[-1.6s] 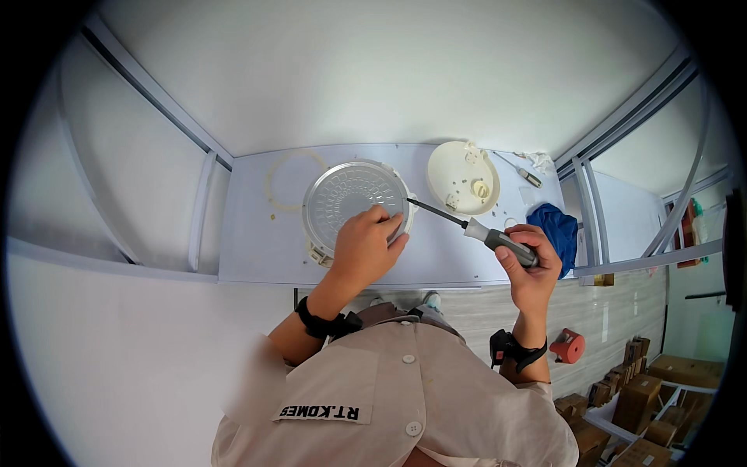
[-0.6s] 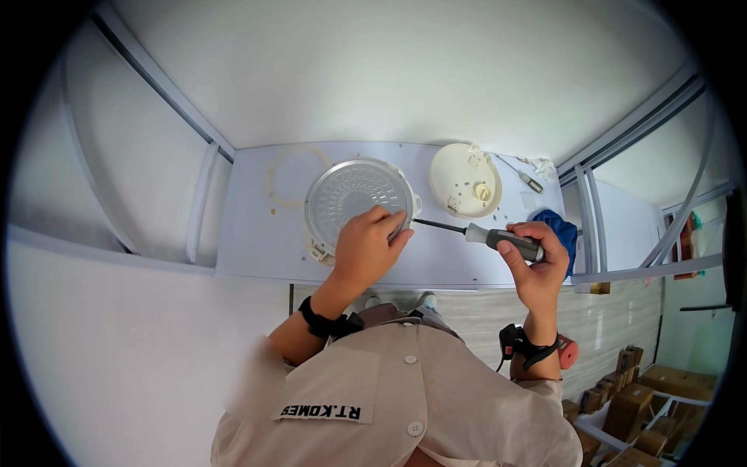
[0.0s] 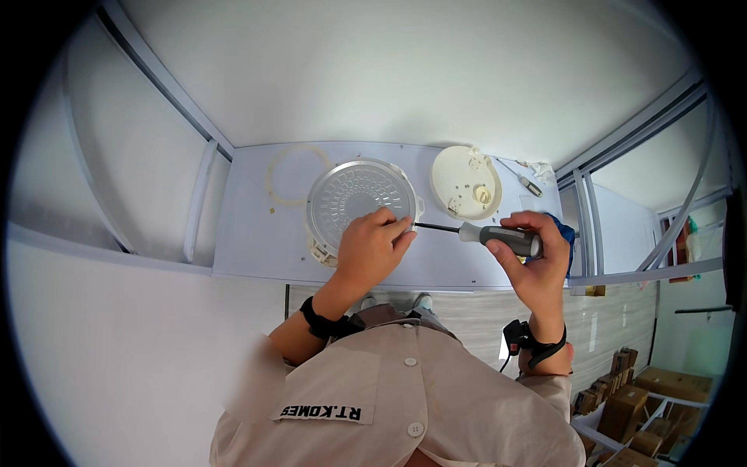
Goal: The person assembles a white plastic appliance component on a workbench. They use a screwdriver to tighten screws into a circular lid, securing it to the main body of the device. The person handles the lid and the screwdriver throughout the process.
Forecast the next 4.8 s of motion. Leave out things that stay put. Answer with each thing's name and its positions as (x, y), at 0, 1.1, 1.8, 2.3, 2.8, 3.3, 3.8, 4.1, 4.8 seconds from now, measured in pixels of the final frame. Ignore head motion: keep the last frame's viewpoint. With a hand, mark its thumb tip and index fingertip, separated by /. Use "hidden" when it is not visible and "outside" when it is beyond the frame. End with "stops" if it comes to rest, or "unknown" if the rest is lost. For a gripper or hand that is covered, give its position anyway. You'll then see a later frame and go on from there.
large gray-handled screwdriver with black shaft: (475, 233) (439, 189) (434, 202) (444, 198) (447, 201) (443, 192) (447, 192) (433, 194) (440, 189)
left hand: (411, 236)/(410, 223) (411, 240)/(409, 224) (407, 236)/(407, 215) (415, 241)/(415, 194) (412, 237)/(410, 203) stops
right hand: (489, 244)/(510, 220) (435, 184)/(450, 124) (443, 209)/(443, 159) (458, 200)/(447, 162) (451, 201)/(461, 170) (442, 183)/(472, 159) (459, 185)/(473, 154) (452, 196)/(453, 170) (447, 186)/(459, 146)

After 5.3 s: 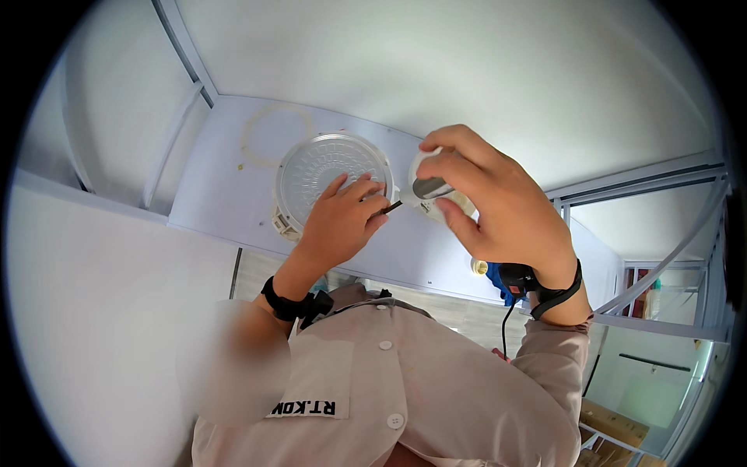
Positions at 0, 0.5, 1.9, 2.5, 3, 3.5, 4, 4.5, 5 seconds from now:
large gray-handled screwdriver with black shaft: (417, 191) (433, 193) (532, 261) (525, 260) (523, 252) (517, 247) (515, 247) (516, 245) (515, 229)
left hand: (382, 217)/(382, 207) (382, 214)/(375, 209) (448, 249)/(448, 248) (455, 233)/(454, 230) (443, 215)/(431, 216) (438, 215)/(431, 219) (435, 218)/(434, 220) (444, 212)/(440, 211) (436, 207)/(431, 206)
right hand: (432, 197)/(430, 175) (458, 191)/(454, 181) (551, 271)/(561, 263) (540, 268)/(548, 263) (540, 260)/(546, 256) (536, 255)/(542, 252) (535, 254)/(540, 250) (536, 253)/(540, 250) (539, 240)/(543, 237)

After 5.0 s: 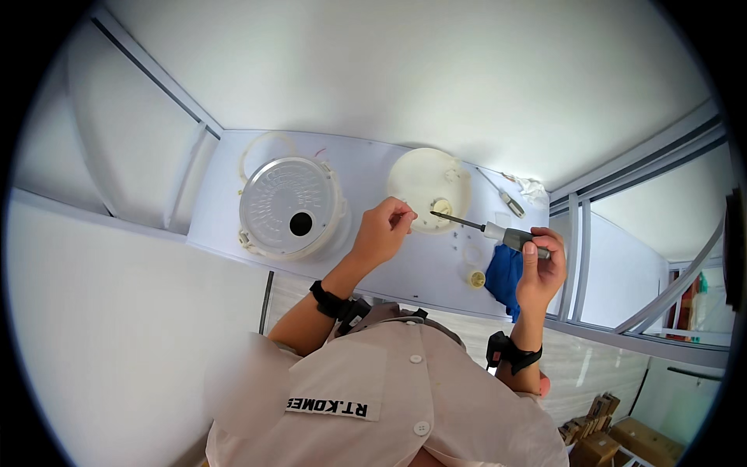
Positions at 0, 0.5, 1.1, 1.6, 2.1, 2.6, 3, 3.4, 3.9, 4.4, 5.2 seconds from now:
large gray-handled screwdriver with black shaft: (495, 232) (488, 238) (497, 244) (449, 228) (362, 209) (338, 207) (329, 208) (324, 206) (305, 196) stops
left hand: (410, 215)/(406, 214) (404, 226)/(408, 219) (418, 234)/(421, 229) (375, 240)/(383, 224) (341, 232)/(340, 212) (333, 236)/(332, 214) (333, 235)/(334, 213) (332, 234)/(333, 213) (334, 233)/(329, 222) stops
right hand: (527, 242)/(532, 239) (525, 246)/(531, 241) (530, 255)/(544, 236) (480, 235)/(501, 198) (382, 210)/(398, 164) (356, 210)/(363, 166) (342, 217)/(340, 176) (331, 218)/(329, 174) (308, 203)/(291, 141) (316, 199)/(294, 142) (311, 199)/(297, 150)

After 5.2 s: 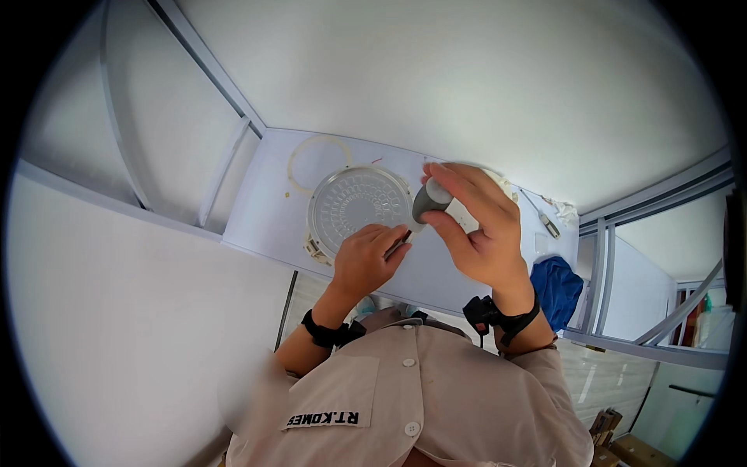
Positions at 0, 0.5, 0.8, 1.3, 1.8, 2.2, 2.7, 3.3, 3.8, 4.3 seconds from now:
large gray-handled screwdriver with black shaft: (421, 212) (426, 216) (423, 219) (423, 218) (423, 219) (428, 215) (425, 218) (463, 215) (433, 237) (438, 256)
white rice cooker body with round metal lid: (360, 214) (360, 214) (360, 214) (360, 214) (360, 214) (360, 214) (360, 214) (360, 214) (359, 216) (378, 218)
left hand: (406, 246)/(401, 235) (408, 245)/(402, 236) (406, 248)/(403, 236) (406, 248)/(405, 231) (408, 248)/(404, 235) (406, 245)/(403, 237) (403, 246)/(399, 236) (403, 249)/(399, 235) (403, 246)/(400, 241) (398, 269)/(400, 262)
right hand: (423, 217)/(427, 170) (431, 221)/(434, 177) (420, 232)/(421, 181) (420, 232)/(423, 180) (412, 240)/(421, 188) (410, 234)/(423, 182) (414, 232)/(417, 185) (451, 220)/(484, 158) (423, 242)/(407, 225) (427, 262)/(418, 247)

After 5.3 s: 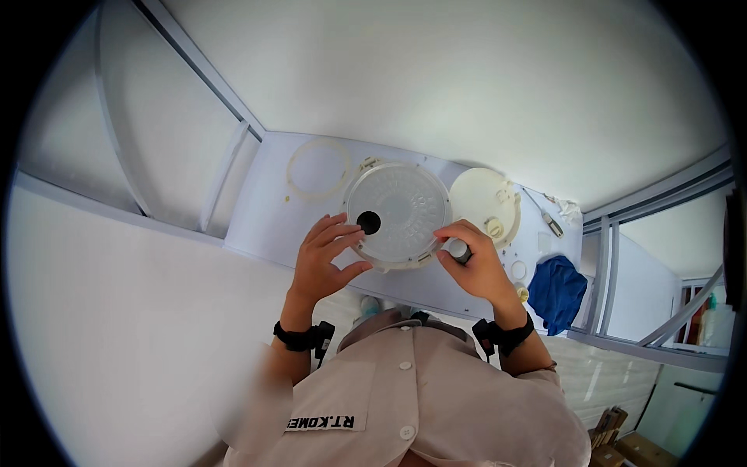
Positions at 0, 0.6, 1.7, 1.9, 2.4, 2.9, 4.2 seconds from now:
large gray-handled screwdriver with black shaft: (460, 251) (540, 271) (562, 288) (562, 286) (560, 280) (562, 276) (578, 270)
left hand: (367, 266)/(364, 234) (476, 289)/(482, 280) (477, 256)/(475, 250) (478, 257)/(475, 251) (478, 249)/(471, 251) (476, 257)/(473, 256) (500, 257)/(507, 250)
right hand: (442, 253)/(437, 235) (524, 264)/(535, 238) (549, 284)/(557, 269) (548, 281)/(556, 267) (546, 276)/(553, 262) (549, 272)/(554, 259) (614, 286)/(615, 254)

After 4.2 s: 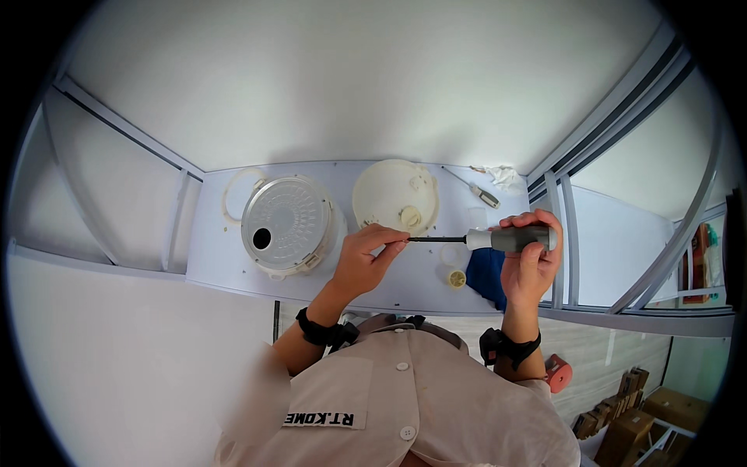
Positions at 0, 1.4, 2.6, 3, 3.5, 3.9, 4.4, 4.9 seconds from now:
large gray-handled screwdriver with black shaft: (481, 239) (454, 237) (279, 255) (279, 253) (280, 247) (274, 254) (268, 253) (260, 253)
left hand: (400, 245)/(404, 236) (377, 259)/(382, 249) (307, 266)/(302, 251) (309, 265)/(302, 255) stops
right hand: (534, 249)/(535, 209) (489, 238)/(517, 174) (291, 268)/(271, 218) (283, 265)/(276, 216) (279, 258)/(281, 208) (277, 260)/(258, 212) (280, 256)/(252, 208) (265, 259)/(252, 209)

